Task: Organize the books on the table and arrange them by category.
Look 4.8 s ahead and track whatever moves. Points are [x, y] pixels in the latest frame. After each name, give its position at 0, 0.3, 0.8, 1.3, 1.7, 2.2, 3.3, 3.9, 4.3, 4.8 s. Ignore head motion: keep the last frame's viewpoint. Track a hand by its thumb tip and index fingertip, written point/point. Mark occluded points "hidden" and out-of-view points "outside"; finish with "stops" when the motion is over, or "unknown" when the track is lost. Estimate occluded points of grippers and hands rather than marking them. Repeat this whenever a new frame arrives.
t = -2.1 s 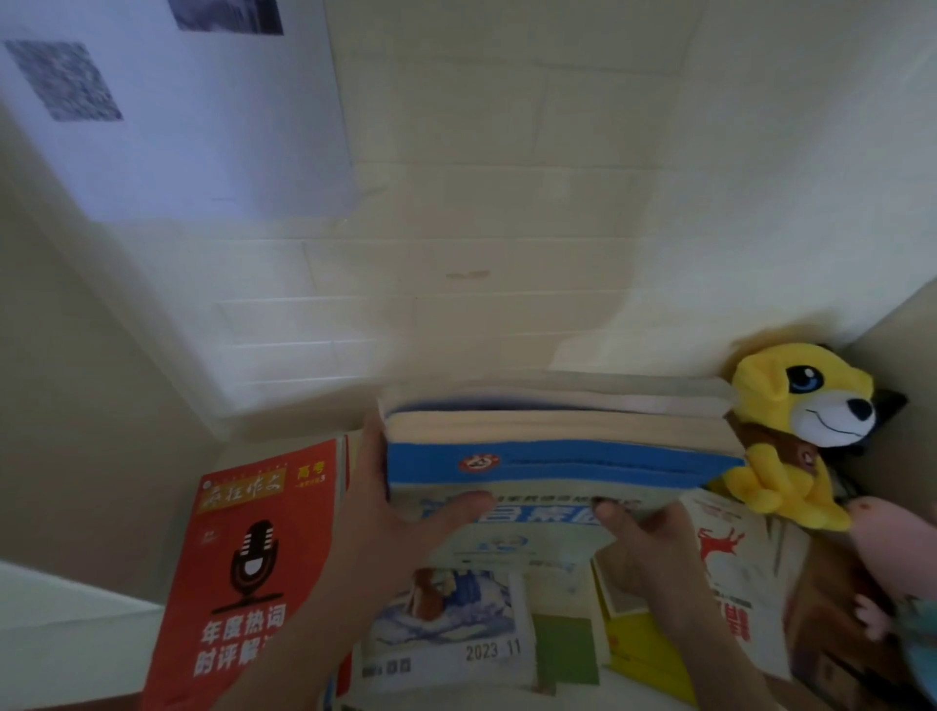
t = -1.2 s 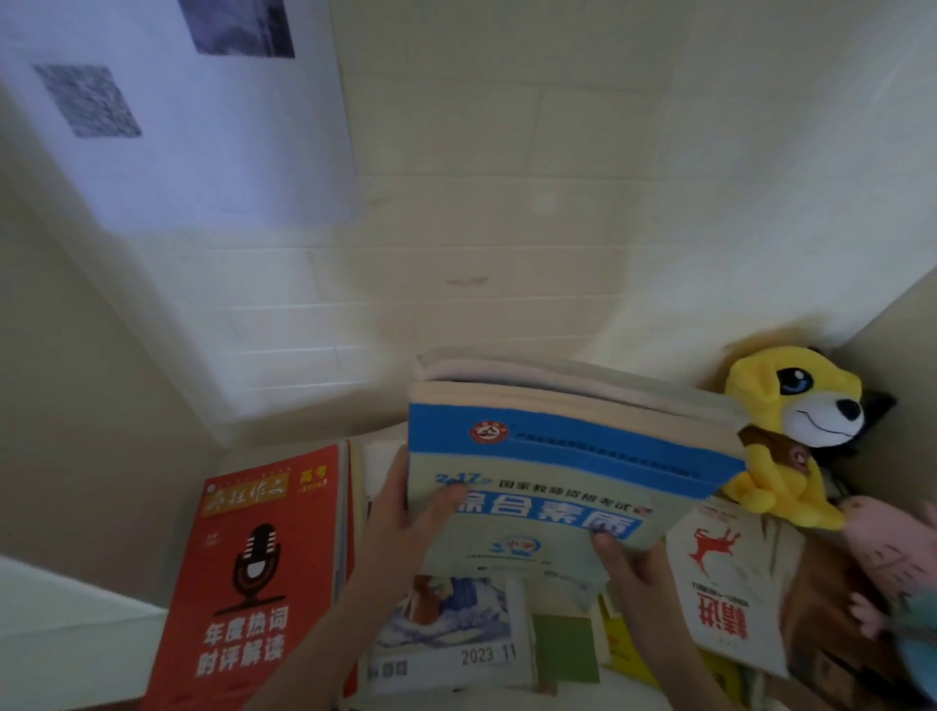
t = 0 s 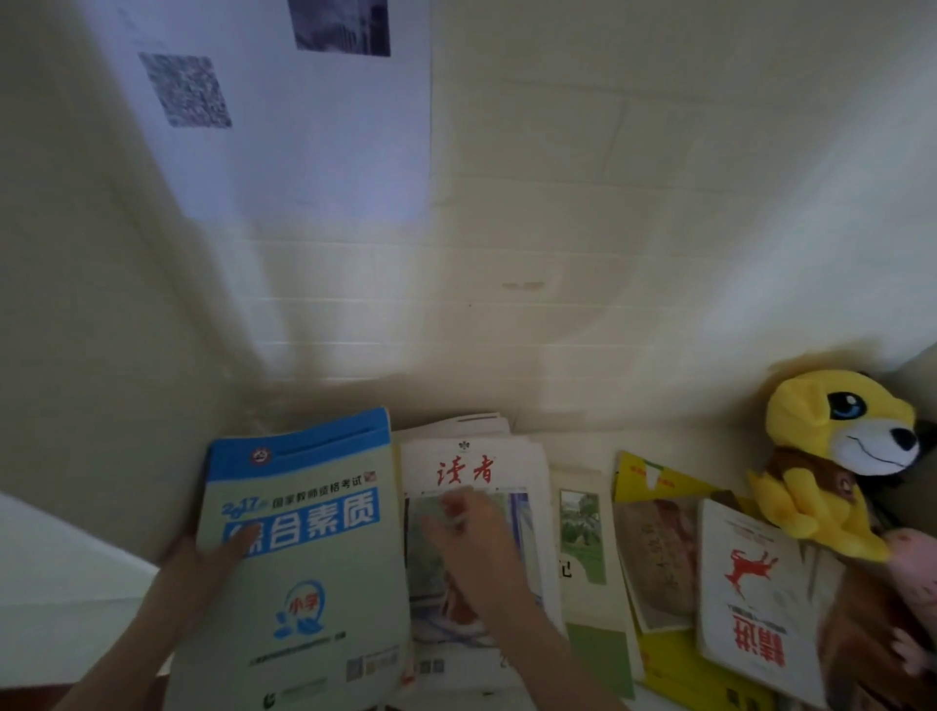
blue and green exam textbooks: [297, 572] [290, 569] [294, 552] stops
stack of Duzhe magazines: [471, 564] [471, 564] [477, 563] [538, 579] [629, 626] [622, 618] [627, 531] [652, 535] [663, 544] [638, 532]
left hand: [267, 527]/[248, 545] [331, 504]/[310, 444] [412, 521]/[402, 465] [406, 575]/[407, 495] [505, 579]/[488, 530] [601, 589]/[531, 560] [586, 555]/[549, 470] [608, 540]/[591, 443] [633, 558]/[597, 468] [595, 581]/[575, 508]
right hand: [426, 512]/[436, 503] [498, 550]/[556, 533] [493, 568]/[522, 554] [559, 596]/[571, 568] [660, 672]/[677, 634] [654, 660]/[649, 614] [616, 581]/[643, 528] [660, 573]/[663, 512] [683, 580]/[675, 521] [657, 582]/[672, 544]

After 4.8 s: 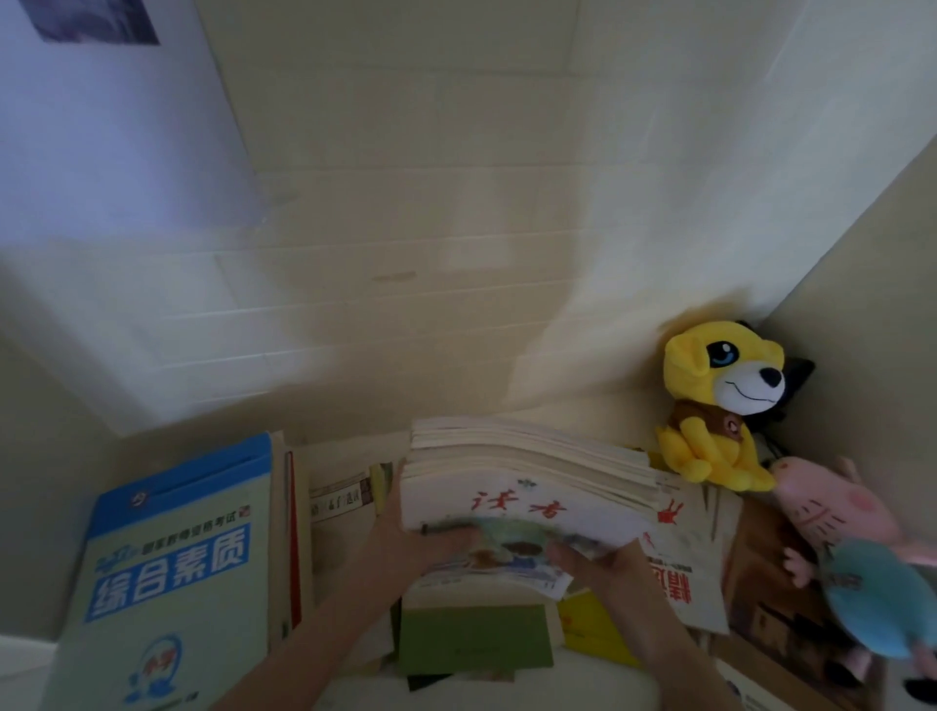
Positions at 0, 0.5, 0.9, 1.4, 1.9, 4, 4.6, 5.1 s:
stack of Duzhe magazines: [520, 506] [521, 505] [523, 575] [526, 583] [534, 586] [518, 634] stops
white Analects and Mencius book: [346, 542] [346, 542] [346, 542] [351, 557] [348, 559] [342, 564] [379, 525] [492, 508]
yellow-green Chinese history books: [379, 487] [379, 487] [379, 487] [379, 487] [379, 487] [364, 533] [421, 472] [582, 443]
left hand: [485, 561]/[467, 492] [487, 522]/[453, 466] [497, 542]/[477, 538] [396, 549]/[399, 511] [395, 555]/[355, 508] [379, 552]/[335, 501] [337, 456]/[343, 471] [460, 503]/[452, 462]
right hand: [548, 550]/[556, 511] [552, 533]/[559, 484] [544, 537]/[552, 519] [546, 564]/[559, 550] [555, 568]/[577, 564] [332, 507]/[355, 516] [392, 476]/[416, 477] [535, 503]/[540, 466]

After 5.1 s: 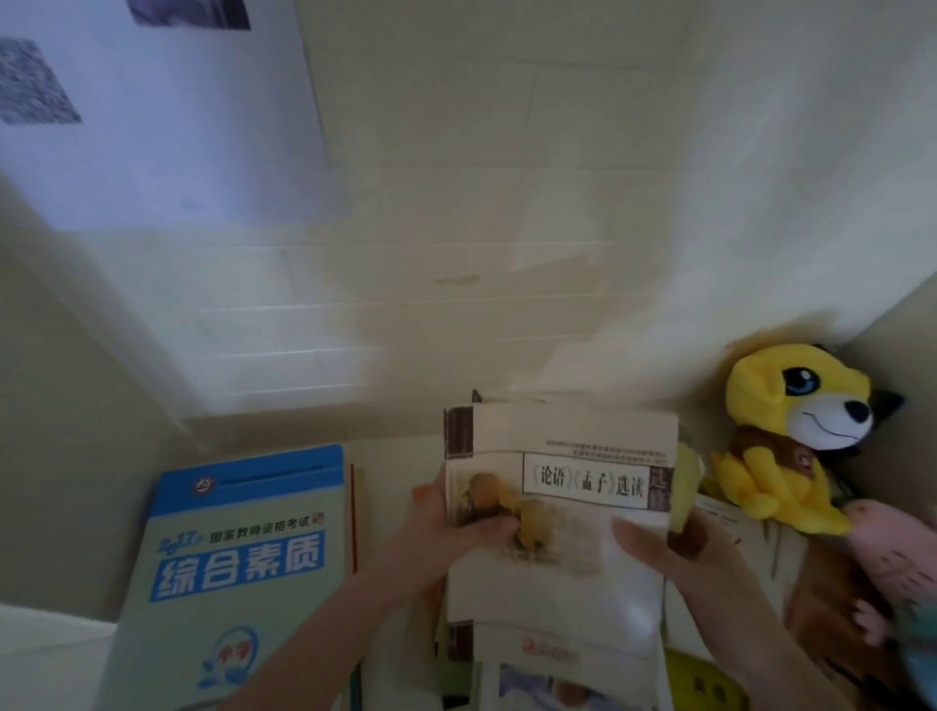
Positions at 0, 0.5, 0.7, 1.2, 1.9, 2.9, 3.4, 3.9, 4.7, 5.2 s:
white Analects and Mencius book: [559, 542] [675, 577] [690, 584] [669, 569] [711, 594] [578, 620] [565, 623] [506, 505] stops
yellow-green Chinese history books: [684, 491] [669, 506] [681, 511] [673, 491] [604, 528] [401, 519] [390, 525] [424, 533] [614, 634] [594, 638]
left hand: [515, 526]/[507, 480] [612, 583]/[582, 482] [644, 584]/[611, 492] [590, 579]/[569, 504] [640, 508]/[627, 496] [337, 465]/[370, 492] [316, 460]/[345, 477] [362, 470]/[400, 497] [549, 545]/[559, 533] [542, 591]/[498, 520]
right hand: [607, 542]/[604, 495] [690, 620]/[679, 515] [700, 631]/[676, 527] [674, 561]/[675, 526] [745, 541]/[714, 501] [599, 594]/[623, 523] [588, 600]/[600, 537] [590, 598]/[625, 511] [642, 631]/[644, 545] [636, 610]/[630, 586]

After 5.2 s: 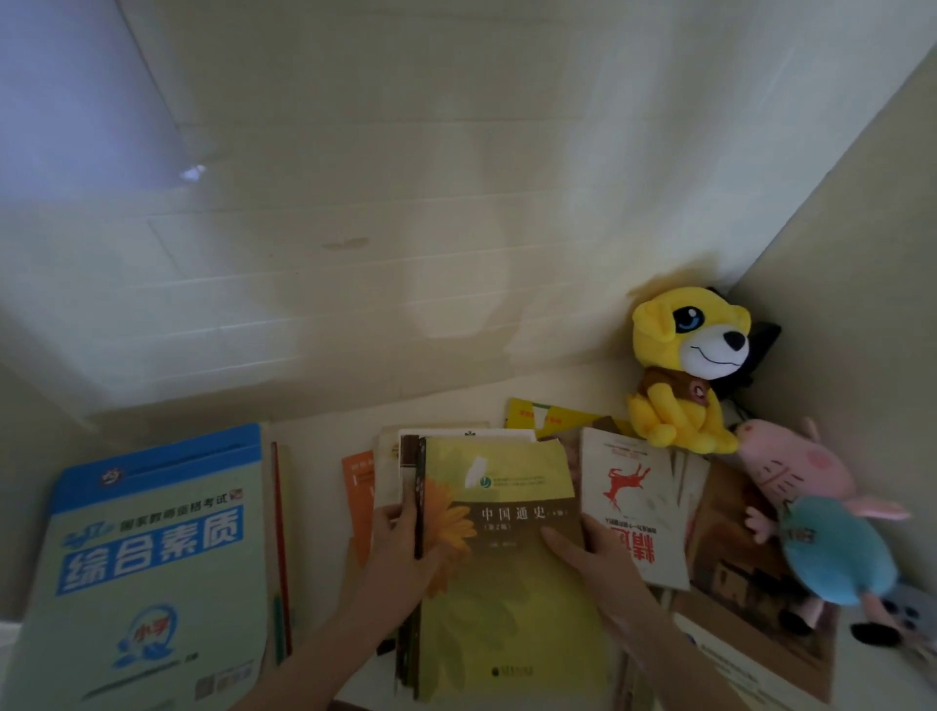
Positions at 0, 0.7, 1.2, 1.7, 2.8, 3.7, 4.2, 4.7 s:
yellow-green Chinese history books: [505, 566] [506, 566] [503, 566] [504, 568] [568, 557] stops
white book with red deer: [632, 506] [632, 506] [627, 506] [663, 507] [515, 558] [506, 575] [508, 565] [511, 569]
brown book with face cover: hidden [582, 472] [582, 472] [582, 472] [582, 472] [582, 472] [598, 480] [621, 482]
left hand: [454, 530]/[414, 473] [478, 549]/[434, 474] [456, 547]/[407, 454] [455, 549]/[417, 458] [429, 507]/[427, 459] [471, 599]/[421, 459] stops
right hand: [539, 534]/[538, 517] [637, 552]/[702, 556] [620, 554]/[667, 547] [686, 504]/[703, 483] [477, 455]/[473, 432] [546, 509]/[562, 440] [616, 488]/[627, 499] [648, 495]/[651, 492]

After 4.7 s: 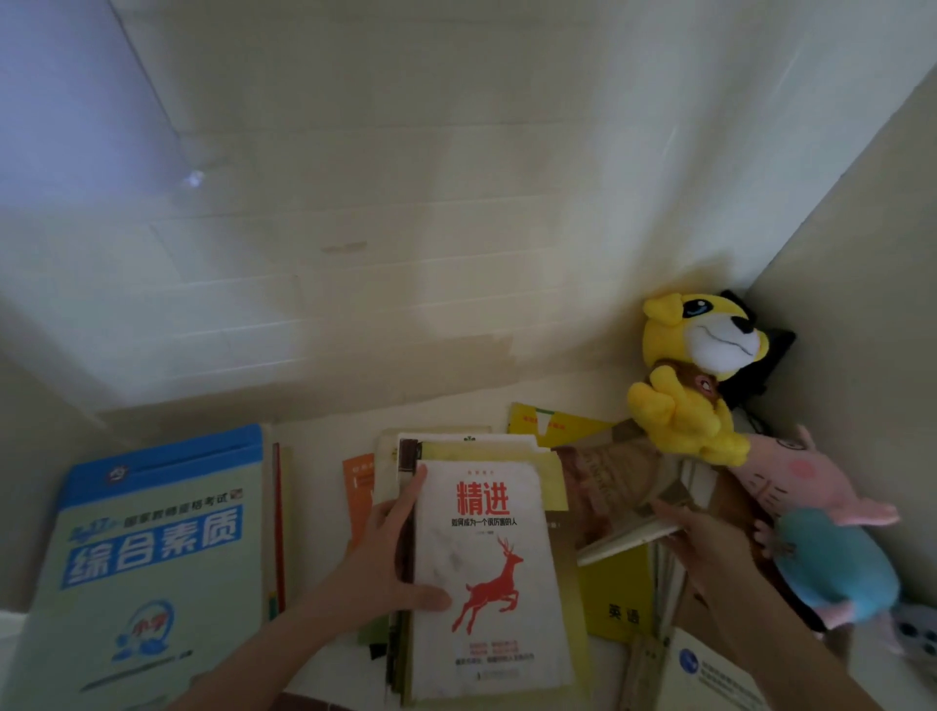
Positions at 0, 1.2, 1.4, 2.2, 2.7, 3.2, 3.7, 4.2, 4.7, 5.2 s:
white book with red deer: [488, 578] outside outside outside outside outside outside outside outside hidden
brown book with face cover: [622, 491] [503, 583] [510, 582] [567, 536] [545, 494] [605, 435] [511, 562] [553, 539] [482, 579] [503, 578]
cream technology security book: [622, 542] [419, 599] [419, 599] [473, 587] [495, 605] [498, 569] [482, 663] [644, 592] [561, 470] [529, 451]
left hand: [461, 608]/[421, 464] [445, 531]/[423, 462] [447, 537]/[424, 462] [455, 557]/[431, 470] [484, 561]/[450, 490] [481, 505]/[500, 451] [453, 516]/[443, 458] [404, 515]/[411, 490] [459, 568]/[429, 511] [450, 559]/[433, 495]
right hand: [651, 505]/[655, 502] [524, 477]/[551, 454] [509, 498]/[580, 467] [536, 458]/[508, 443] [535, 420]/[512, 402] [637, 389]/[630, 397] [567, 548]/[584, 531] [563, 468]/[545, 455] [451, 500]/[423, 456] [533, 542]/[556, 497]

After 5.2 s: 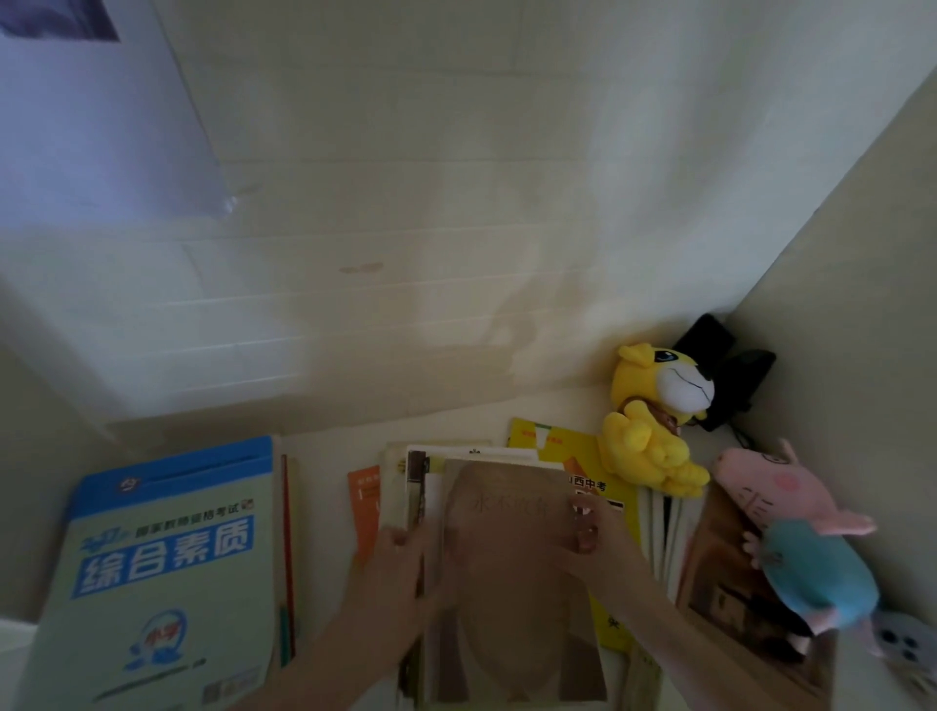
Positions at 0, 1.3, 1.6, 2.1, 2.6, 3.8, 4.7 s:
white book with red deer: hidden hidden [620, 498] [507, 569] [511, 502] [513, 580] [505, 585]
brown book with face cover: [515, 582] [498, 578] [478, 562] [420, 559] [519, 411] [435, 562] [428, 580]
cream technology security book: [534, 463] [508, 444] [476, 432] [496, 411] [522, 385] hidden hidden
left hand: [462, 566]/[444, 505] [456, 532]/[451, 472] [439, 517]/[420, 446] [435, 467]/[449, 473] [495, 475]/[465, 414] [493, 561]/[466, 500] [452, 537]/[405, 503]
right hand: [538, 550]/[560, 507] [570, 521]/[553, 504] [686, 470]/[671, 458] [560, 508]/[540, 507] [549, 526]/[541, 468] [534, 569]/[537, 516] [545, 558]/[556, 545]

